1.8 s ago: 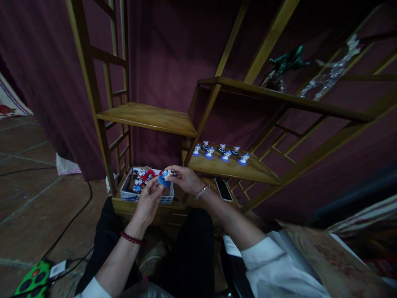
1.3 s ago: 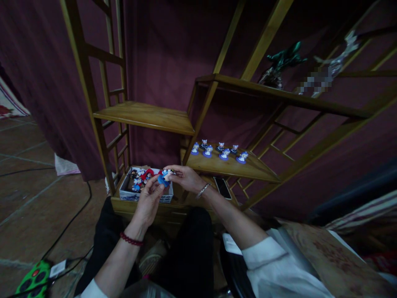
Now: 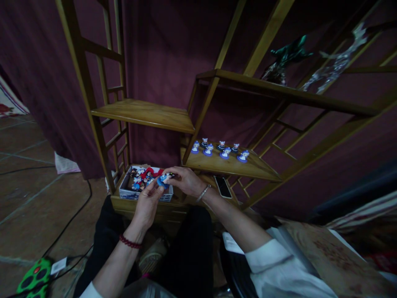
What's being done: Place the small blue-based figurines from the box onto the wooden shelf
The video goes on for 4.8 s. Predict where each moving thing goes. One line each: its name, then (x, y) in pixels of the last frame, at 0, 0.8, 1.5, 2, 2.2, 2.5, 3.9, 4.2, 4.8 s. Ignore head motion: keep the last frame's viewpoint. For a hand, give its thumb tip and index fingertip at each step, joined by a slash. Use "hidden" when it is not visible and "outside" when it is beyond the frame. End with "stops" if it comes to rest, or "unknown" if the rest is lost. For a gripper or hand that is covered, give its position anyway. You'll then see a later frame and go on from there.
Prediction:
small figurine with light blue base: (164, 179) (165, 186) (160, 184) (161, 185) (164, 185) (164, 183) (190, 194) (206, 189) (234, 175)
left hand: (164, 187)/(162, 177) (165, 193)/(164, 186) (163, 192)/(161, 182) (162, 194)/(162, 187) (163, 192)/(163, 184) (162, 188)/(164, 180) (189, 199)/(189, 196) (206, 193)/(206, 189) (232, 180)/(234, 176)
right hand: (166, 181)/(162, 174) (166, 187)/(160, 182) (163, 186)/(160, 178) (163, 188)/(158, 181) (165, 186)/(158, 177) (166, 183)/(161, 171) (189, 197)/(185, 191) (206, 191)/(201, 183) (233, 185)/(234, 171)

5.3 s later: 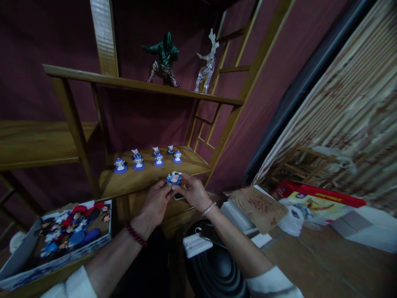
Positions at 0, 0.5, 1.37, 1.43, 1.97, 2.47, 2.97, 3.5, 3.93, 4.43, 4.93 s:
small figurine with light blue base: (174, 178) (186, 166) (190, 152) (190, 152) (187, 148) (184, 148) stops
left hand: (174, 184)/(175, 179) (186, 175)/(188, 169) (193, 162)/(197, 158) (195, 162)/(197, 157) (196, 158)/(194, 154) (194, 158)/(193, 154) (194, 159)/(192, 154) (194, 159)/(192, 154) (193, 159)/(192, 154) (193, 160)/(192, 153) (192, 168)/(196, 160)
right hand: (173, 187)/(172, 177) (184, 174)/(184, 168) (188, 158)/(188, 155) (188, 157)/(188, 153) (184, 152)/(186, 148) (182, 152)/(183, 149) (182, 153)/(183, 149) (182, 153)/(183, 146) (182, 153)/(184, 146) (185, 154)/(186, 147) (191, 157)/(190, 151)

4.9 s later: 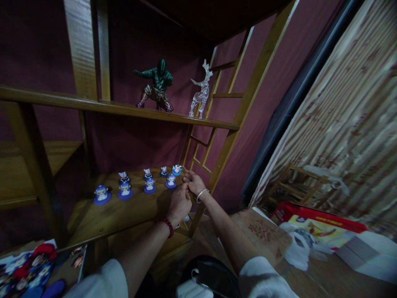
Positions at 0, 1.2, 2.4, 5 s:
left hand: (186, 195)/(190, 186) (151, 242)/(162, 236) (69, 293)/(83, 285) unknown
right hand: (185, 179)/(184, 172) (158, 216)/(152, 211) (74, 293)/(68, 281) outside

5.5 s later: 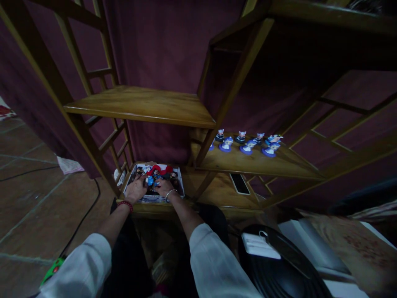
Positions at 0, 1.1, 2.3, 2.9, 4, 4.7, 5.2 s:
right hand: (155, 189)/(154, 184) (158, 185)/(158, 183) (163, 184)/(164, 181) stops

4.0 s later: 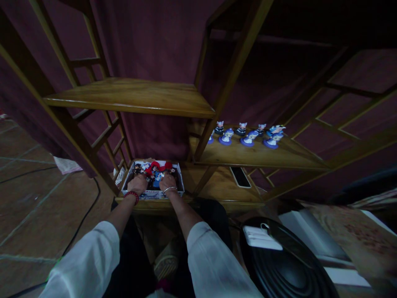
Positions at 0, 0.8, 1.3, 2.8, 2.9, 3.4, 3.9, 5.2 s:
left hand: (144, 181)/(145, 179) (147, 182)/(148, 179) (147, 182)/(149, 180) (149, 177)/(150, 174) stops

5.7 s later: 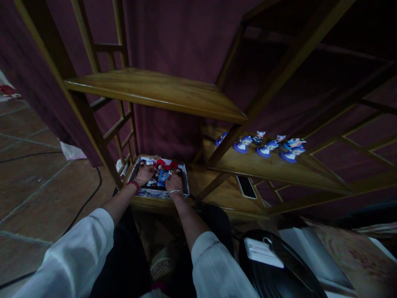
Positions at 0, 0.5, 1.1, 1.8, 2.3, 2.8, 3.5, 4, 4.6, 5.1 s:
left hand: (153, 172)/(156, 171) (158, 184)/(161, 182) (158, 181)/(162, 179) (159, 179)/(161, 177) (155, 174)/(158, 172) (157, 173)/(158, 172) (159, 174)/(161, 175) (164, 177)/(166, 176) (166, 179)/(164, 178) (165, 181)/(166, 176)

